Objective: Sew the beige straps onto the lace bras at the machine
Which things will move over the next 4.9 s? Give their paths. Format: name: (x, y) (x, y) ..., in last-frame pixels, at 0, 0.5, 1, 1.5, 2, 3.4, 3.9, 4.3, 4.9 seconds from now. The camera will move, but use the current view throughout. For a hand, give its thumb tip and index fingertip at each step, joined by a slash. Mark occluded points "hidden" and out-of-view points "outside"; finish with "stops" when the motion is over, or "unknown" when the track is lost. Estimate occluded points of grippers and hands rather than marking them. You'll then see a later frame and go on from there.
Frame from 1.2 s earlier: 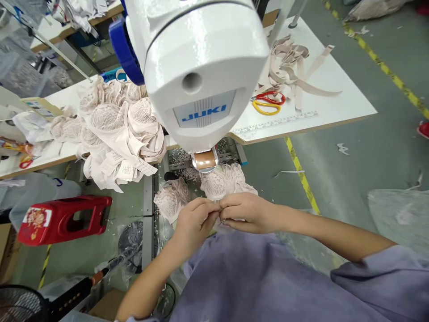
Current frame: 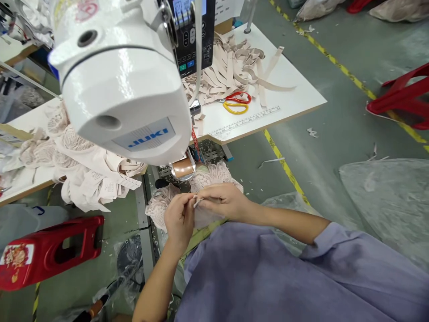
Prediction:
beige lace bra: (198, 197) (198, 198) (198, 198) (196, 199) (193, 186) (195, 178) (202, 177) (199, 176) (196, 173)
beige strap: (196, 200) (201, 192) (202, 192) (195, 184) (184, 168) hidden hidden hidden hidden
left hand: (191, 199)/(196, 197) (194, 200)/(196, 199) (194, 198)/(197, 197) (190, 188)/(192, 192) (173, 183)/(184, 169) (181, 177)/(183, 168) (178, 180)/(180, 165) (181, 178)/(182, 166) (177, 180)/(179, 169)
right hand: (201, 201)/(199, 205) (203, 191)/(200, 195) (204, 194)/(199, 198) (197, 183)/(194, 186) (190, 166)/(198, 170) (192, 157)/(180, 154) (191, 154)/(177, 151) (192, 155)/(178, 153) (194, 156)/(183, 144)

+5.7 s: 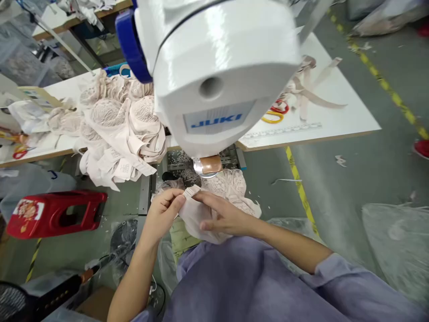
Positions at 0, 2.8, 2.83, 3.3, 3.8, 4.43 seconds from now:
beige lace bra: (208, 204) hidden hidden hidden (239, 195) (207, 196)
red and yellow scissors: (273, 111) hidden hidden hidden (274, 215) (230, 207)
beige strap: (191, 191) hidden hidden hidden (212, 200) (202, 189)

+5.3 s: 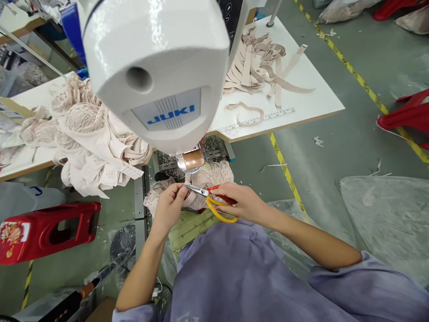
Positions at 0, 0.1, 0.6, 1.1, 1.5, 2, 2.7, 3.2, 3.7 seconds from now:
beige lace bra: (193, 191) (193, 190) (204, 189) (185, 185) (205, 181) (203, 170) (203, 170) (189, 181) (187, 185)
red and yellow scissors: (214, 199) (215, 199) (239, 125) (242, 98) stops
beige strap: (187, 183) (187, 183) (186, 194) (210, 183) (202, 157) hidden hidden hidden hidden
left hand: (186, 186)/(190, 192) (185, 186)/(189, 191) (180, 184)/(183, 182) (207, 190)/(204, 198) (197, 172)/(198, 172) (189, 167)/(191, 163) (188, 167)/(189, 164) (180, 170)/(183, 165) (179, 171)/(183, 165)
right hand: (216, 206)/(208, 194) (218, 205)/(210, 194) (241, 131)/(242, 124) (214, 193)/(200, 188) (203, 149)/(207, 149) (192, 136)/(193, 136) (190, 133)/(191, 136) unknown

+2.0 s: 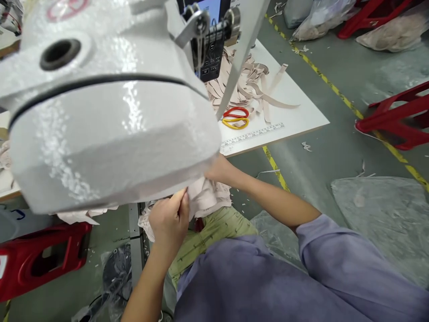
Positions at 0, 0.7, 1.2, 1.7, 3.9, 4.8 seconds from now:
beige lace bra: (200, 199) (200, 200) (185, 213) (184, 213) (202, 212) (208, 220)
left hand: (184, 196)/(187, 189) (184, 196)/(185, 191) (175, 200)/(178, 193) (174, 202)/(179, 194) (174, 224)/(172, 217) (214, 221)/(203, 213)

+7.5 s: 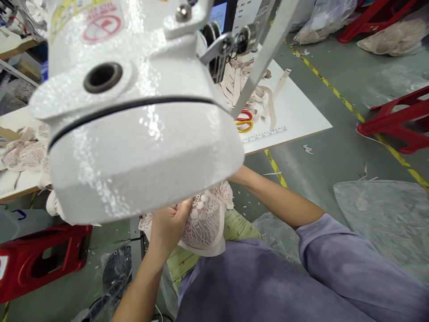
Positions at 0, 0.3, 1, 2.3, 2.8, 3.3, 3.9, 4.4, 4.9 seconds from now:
beige lace bra: (200, 219) (202, 220) (204, 216) (205, 205) (205, 202) (204, 200) (208, 200) (211, 199) (198, 203)
left hand: (191, 197)/(195, 191) (190, 196)/(194, 189) (190, 195)/(194, 191) (184, 206)/(179, 193) (215, 205)/(198, 185) (208, 204)/(198, 183) (207, 203)/(200, 181) (206, 204)/(197, 184) (177, 196)/(176, 189)

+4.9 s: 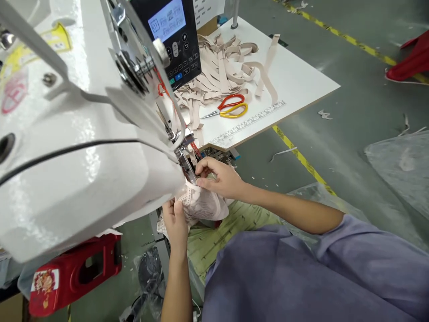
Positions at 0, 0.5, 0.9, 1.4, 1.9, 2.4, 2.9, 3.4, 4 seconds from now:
beige lace bra: (198, 202) (206, 199) (207, 197) (228, 220) (211, 228) (198, 225) (193, 227) (196, 220) (189, 226)
beige strap: hidden hidden hidden (209, 207) (158, 223) (125, 245) (219, 232) (205, 223) (191, 214)
left hand: (177, 199)/(177, 191) (177, 200)/(175, 195) (175, 200)/(172, 195) (191, 214)/(202, 216) (132, 227)/(137, 240) (82, 249)/(87, 251) (204, 232)/(206, 236) (215, 236)/(215, 234) (194, 226)/(201, 226)
right hand: (196, 181)/(198, 175) (199, 191)/(201, 179) (203, 197)/(201, 181) (225, 210)/(213, 208) (233, 221)/(231, 220) (241, 205)/(239, 204) (206, 227)/(203, 223) (209, 197)/(213, 201) (203, 224)/(205, 220)

